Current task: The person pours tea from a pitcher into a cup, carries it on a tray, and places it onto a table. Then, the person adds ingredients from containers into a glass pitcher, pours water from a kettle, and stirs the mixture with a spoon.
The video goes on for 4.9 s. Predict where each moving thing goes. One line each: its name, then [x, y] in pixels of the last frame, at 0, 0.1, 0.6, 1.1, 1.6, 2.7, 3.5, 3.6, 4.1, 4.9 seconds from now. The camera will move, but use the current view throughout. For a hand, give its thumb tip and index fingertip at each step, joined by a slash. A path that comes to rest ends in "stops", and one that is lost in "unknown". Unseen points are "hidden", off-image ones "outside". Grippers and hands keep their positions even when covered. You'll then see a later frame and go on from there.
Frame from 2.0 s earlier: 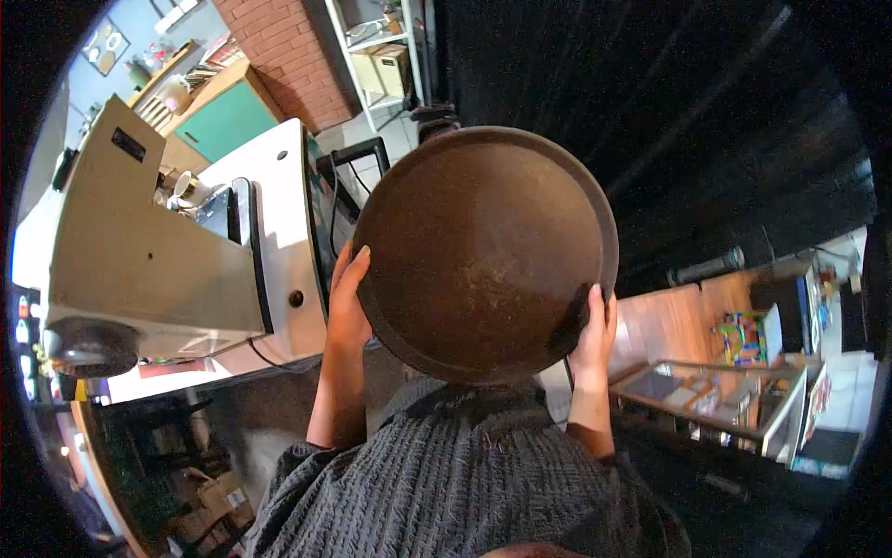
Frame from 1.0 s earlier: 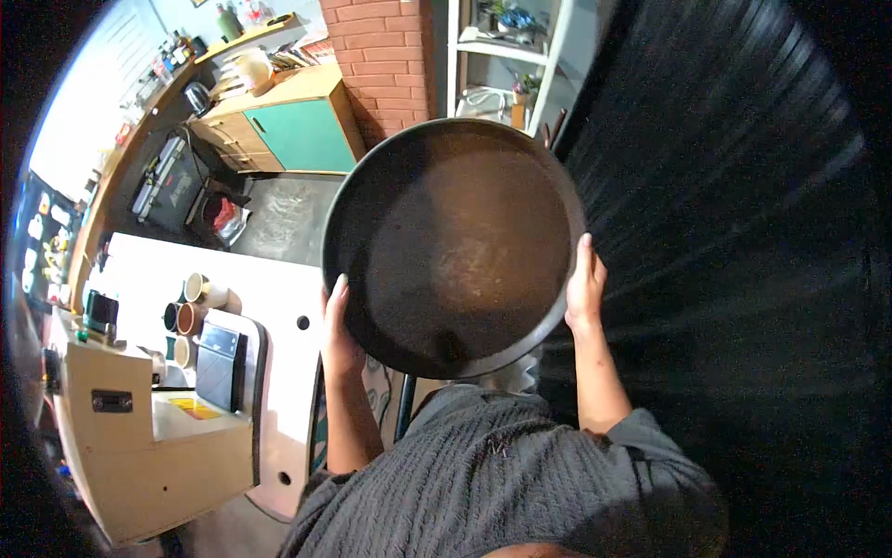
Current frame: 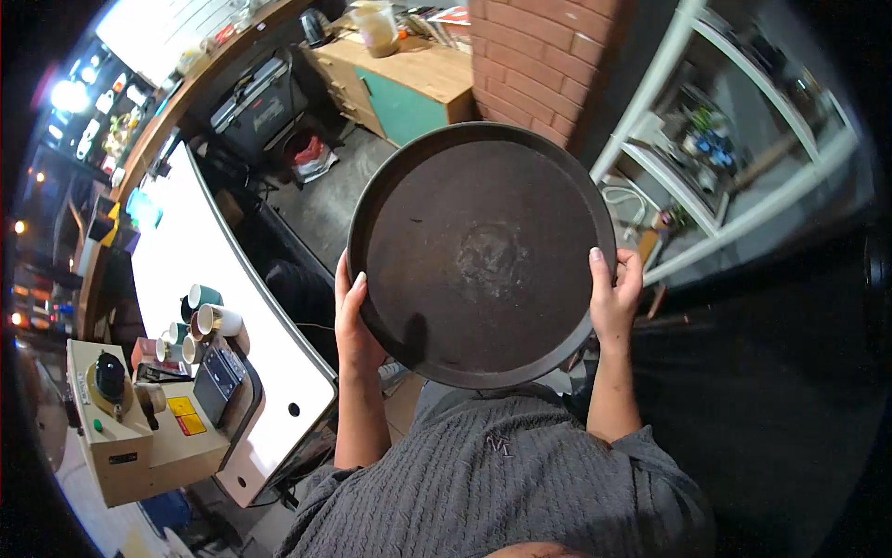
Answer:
round dark brown tray: [481, 255] [434, 218] [342, 128] [375, 68] [413, 67] [428, 66] [400, 55] [400, 55] hidden hidden
left hand: [360, 278]/[357, 244] [326, 243]/[327, 222] [267, 156]/[275, 151] [325, 74]/[325, 82] [372, 56]/[372, 68] [390, 49]/[397, 57] [246, 107]/[249, 108] [228, 121]/[232, 122] [177, 175]/[183, 174] [162, 168]/[167, 176]
right hand: [594, 251]/[606, 255] [541, 211]/[555, 206] [433, 114]/[434, 106] [435, 67]/[438, 63] [453, 86]/[462, 82] [449, 92]/[468, 92] [324, 48]/[331, 53] [302, 57]/[311, 61] [220, 116]/[221, 115] [160, 143]/[160, 145]

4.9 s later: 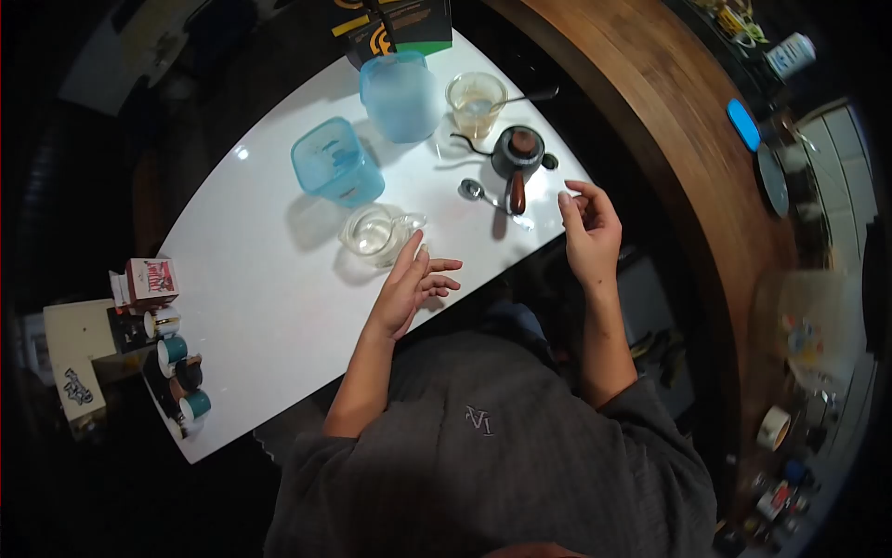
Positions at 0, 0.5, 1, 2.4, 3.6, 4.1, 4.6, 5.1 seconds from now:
small glass pitcher: [376, 233] [379, 235] [380, 250] [377, 249] [314, 269] [315, 299] [316, 299] [312, 287]
long metal spoon: [509, 100] [505, 100] [507, 95] [459, 165] [316, 210] [338, 152] [336, 154] [345, 146]
left hand: [421, 252]/[425, 235] [411, 228]/[431, 234] [389, 272]/[408, 296] [361, 278]/[376, 309] [295, 314]/[315, 323] [303, 339]/[326, 344] [301, 335]/[324, 340] [297, 322]/[317, 327]
right hand: [562, 197]/[565, 187] [529, 87]/[522, 90] [539, 67]/[526, 83] [534, 124]/[502, 140] [347, 224]/[336, 211] [322, 141]/[330, 142] [322, 140]/[335, 144] [337, 119]/[344, 131]

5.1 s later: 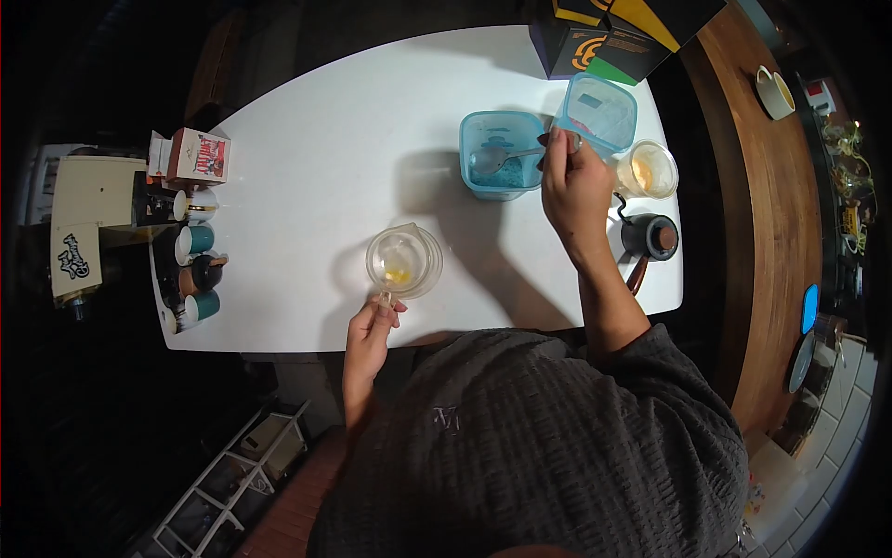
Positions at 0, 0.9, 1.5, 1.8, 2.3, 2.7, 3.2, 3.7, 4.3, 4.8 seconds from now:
small glass pitcher: [404, 261] [410, 247] [397, 278] [394, 272] [401, 263] [402, 261] [418, 251] [410, 268] [389, 282] [405, 272]
long metal spoon: [527, 152] [512, 242] [507, 163] [509, 166] [524, 158] [545, 160] [487, 278] [527, 167] [513, 165] [562, 168]
left hand: [386, 303]/[402, 313] [397, 293]/[412, 301] [385, 328]/[396, 336] [377, 321]/[394, 331] [386, 309]/[397, 324] [386, 304]/[404, 310] [403, 297]/[420, 302] [399, 320]/[402, 332] [375, 330]/[388, 344] [387, 311]/[406, 315]
right hand: [552, 134]/[546, 146] [578, 307]/[564, 281] [519, 154]/[523, 157] [523, 156]/[523, 160] [552, 148]/[545, 155] [596, 156]/[580, 160] [544, 354]/[540, 318] [551, 166]/[549, 163] [534, 153]/[530, 158] [617, 177]/[597, 172]

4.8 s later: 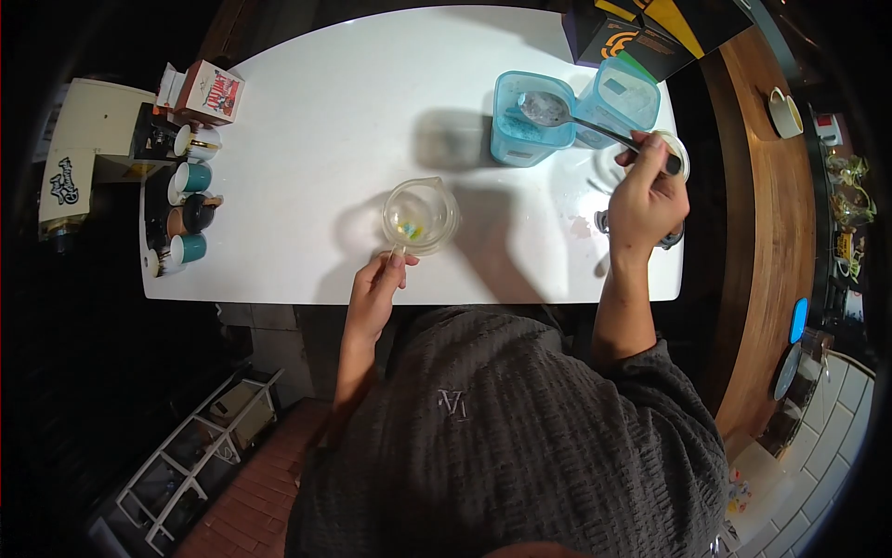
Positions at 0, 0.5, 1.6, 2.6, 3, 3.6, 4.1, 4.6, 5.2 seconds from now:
small glass pitcher: [420, 216] [446, 198] [517, 229] [520, 236] [535, 238] [539, 239] stops
long metal spoon: [596, 128] [548, 207] [572, 137] stops
black gooseneck kettle: [666, 230] [666, 230] [666, 230] [665, 226] [679, 222] [656, 225] [644, 225] [641, 224] [637, 220]
left hand: [396, 254]/[414, 263] [422, 238]/[437, 245] [475, 254]/[490, 273] [491, 266]/[491, 267] [505, 259]/[506, 270] [509, 264]/[515, 275] stops
right hand: [652, 139]/[632, 135] [598, 290]/[591, 262] [681, 234]/[692, 223] [656, 252]/[641, 254] [679, 269]/[659, 266] [655, 280]/[645, 263] [645, 283]/[636, 267] stops

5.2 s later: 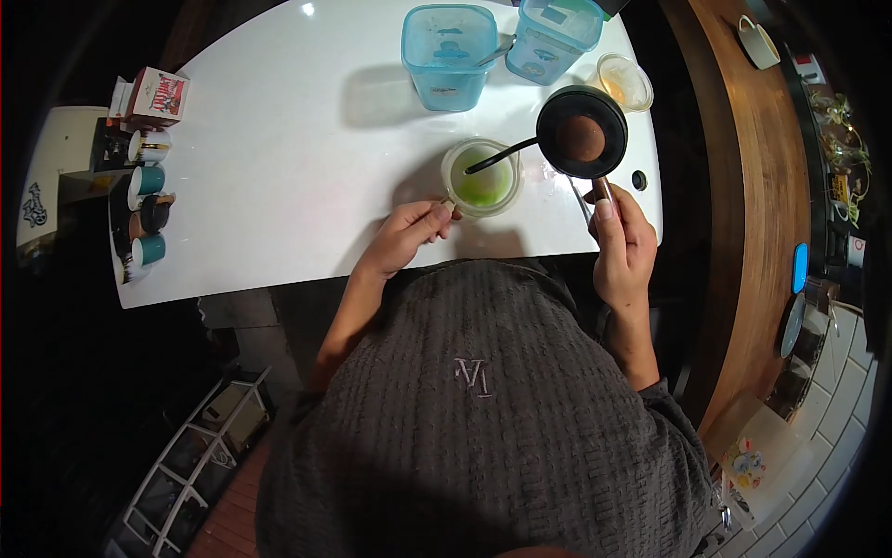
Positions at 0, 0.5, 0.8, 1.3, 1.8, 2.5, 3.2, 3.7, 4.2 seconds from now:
small glass pitcher: [481, 177] [470, 174] [458, 193] [463, 189] [463, 190] [470, 182] [457, 192] [462, 185] [467, 184]
left hand: [443, 206]/[459, 222] [434, 202]/[445, 227] [422, 215]/[431, 235] [426, 215]/[439, 230] [425, 216]/[438, 227] [437, 213]/[451, 236] [425, 214]/[435, 235] [428, 216]/[443, 231] [434, 216]/[451, 232]

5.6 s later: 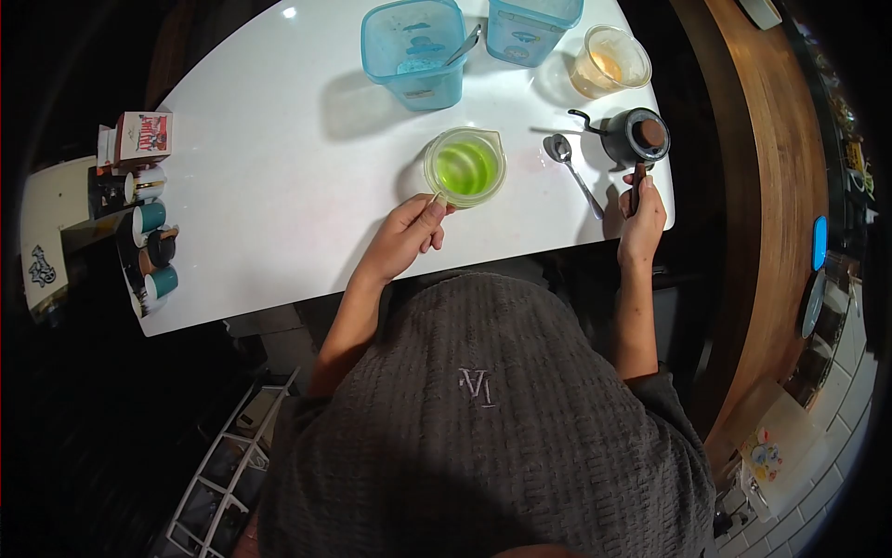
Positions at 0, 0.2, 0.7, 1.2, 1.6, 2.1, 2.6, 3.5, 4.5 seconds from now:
small metal spoon: [576, 174] [576, 174] [576, 175] [607, 183] [483, 148] [460, 165] [457, 163] [454, 156] [479, 169]
left hand: [437, 198]/[456, 209] [435, 195]/[455, 209] [434, 198]/[450, 218] [429, 200]/[438, 207] [411, 217]/[420, 209] [401, 221]/[414, 217] [408, 208]/[409, 203] [425, 221]/[420, 206] [429, 233]/[420, 211]
right hand: [649, 179]/[624, 179] [661, 184]/[636, 173] [594, 209]/[608, 206] [658, 202]/[651, 189] [487, 145]/[491, 135] [467, 158]/[466, 149] [464, 164]/[459, 154] [469, 164]/[457, 154] [472, 177]/[457, 162]

